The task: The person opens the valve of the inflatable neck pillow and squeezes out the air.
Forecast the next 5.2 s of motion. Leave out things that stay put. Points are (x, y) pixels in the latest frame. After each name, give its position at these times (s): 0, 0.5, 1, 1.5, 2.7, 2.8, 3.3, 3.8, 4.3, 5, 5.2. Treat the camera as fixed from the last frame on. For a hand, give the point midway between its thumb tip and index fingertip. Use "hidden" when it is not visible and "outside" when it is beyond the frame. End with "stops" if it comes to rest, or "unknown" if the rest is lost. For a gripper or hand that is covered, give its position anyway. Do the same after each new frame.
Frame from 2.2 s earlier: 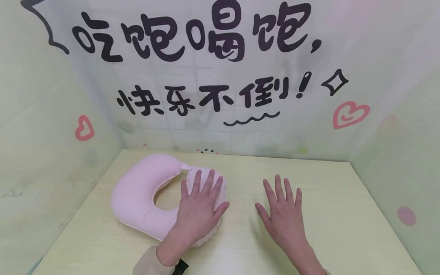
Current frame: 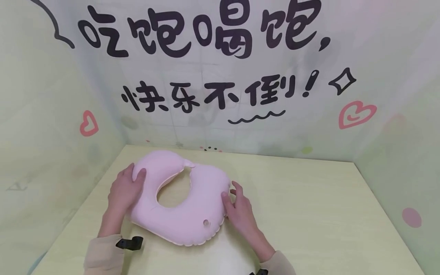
pink inflatable neck pillow: (176, 209) (180, 210) (195, 210) (212, 213) (243, 218) stops
left hand: (132, 166) (137, 169) (151, 172) (165, 177) (194, 189) (195, 189) (192, 177) (216, 184) (218, 192) unknown
right hand: (221, 187) (226, 185) (240, 186) (257, 187) (285, 181) (287, 182) (287, 189) (281, 204) (285, 208) (289, 212) (290, 212)

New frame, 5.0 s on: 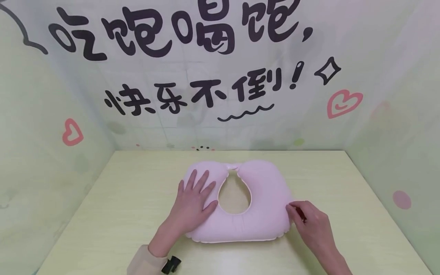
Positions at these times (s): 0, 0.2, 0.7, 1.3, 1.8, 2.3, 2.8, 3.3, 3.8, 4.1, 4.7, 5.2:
right hand: (282, 207) (283, 206) (284, 205) (286, 204) (287, 204) (288, 202) (283, 190) (256, 176) (240, 167) (236, 169) (237, 176) (237, 177)

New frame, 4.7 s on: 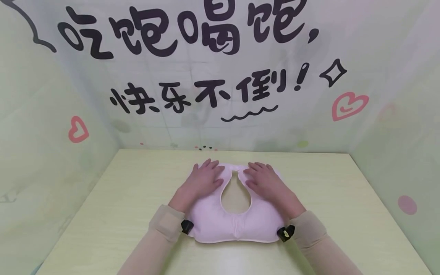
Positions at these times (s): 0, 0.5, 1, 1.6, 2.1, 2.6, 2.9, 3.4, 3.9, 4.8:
left hand: (217, 173) (217, 173) (217, 175) (214, 172) (216, 180) (216, 181) (215, 181) (215, 182) (215, 182) (214, 187)
right hand: (240, 177) (240, 177) (240, 178) (241, 177) (242, 182) (243, 183) (243, 183) (243, 183) (243, 182) (246, 185)

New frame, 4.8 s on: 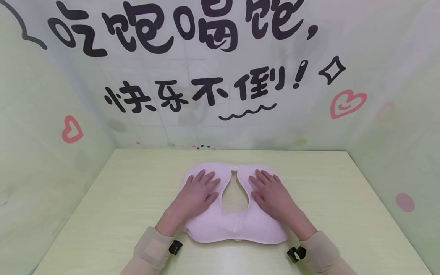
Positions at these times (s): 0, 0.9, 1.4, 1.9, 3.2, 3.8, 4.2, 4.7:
left hand: (212, 187) (212, 188) (212, 188) (215, 168) (220, 178) (219, 179) (217, 180) (218, 184)

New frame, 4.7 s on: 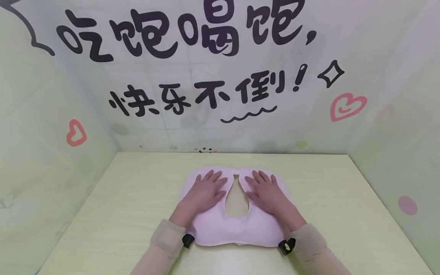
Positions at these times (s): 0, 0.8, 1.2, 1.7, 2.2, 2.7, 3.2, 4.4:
left hand: (220, 185) (219, 187) (220, 186) (221, 188) (220, 192) (219, 195) (220, 195) (223, 208)

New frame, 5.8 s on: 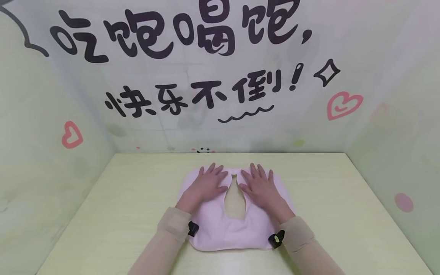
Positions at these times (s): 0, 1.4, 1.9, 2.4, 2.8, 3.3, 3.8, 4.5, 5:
left hand: (221, 179) (217, 184) (217, 189) (216, 190) (215, 194) (213, 208) (214, 210) (213, 207) (223, 208)
right hand: (235, 178) (238, 183) (240, 188) (241, 190) (243, 189) (244, 200) (244, 202) (242, 202) (235, 208)

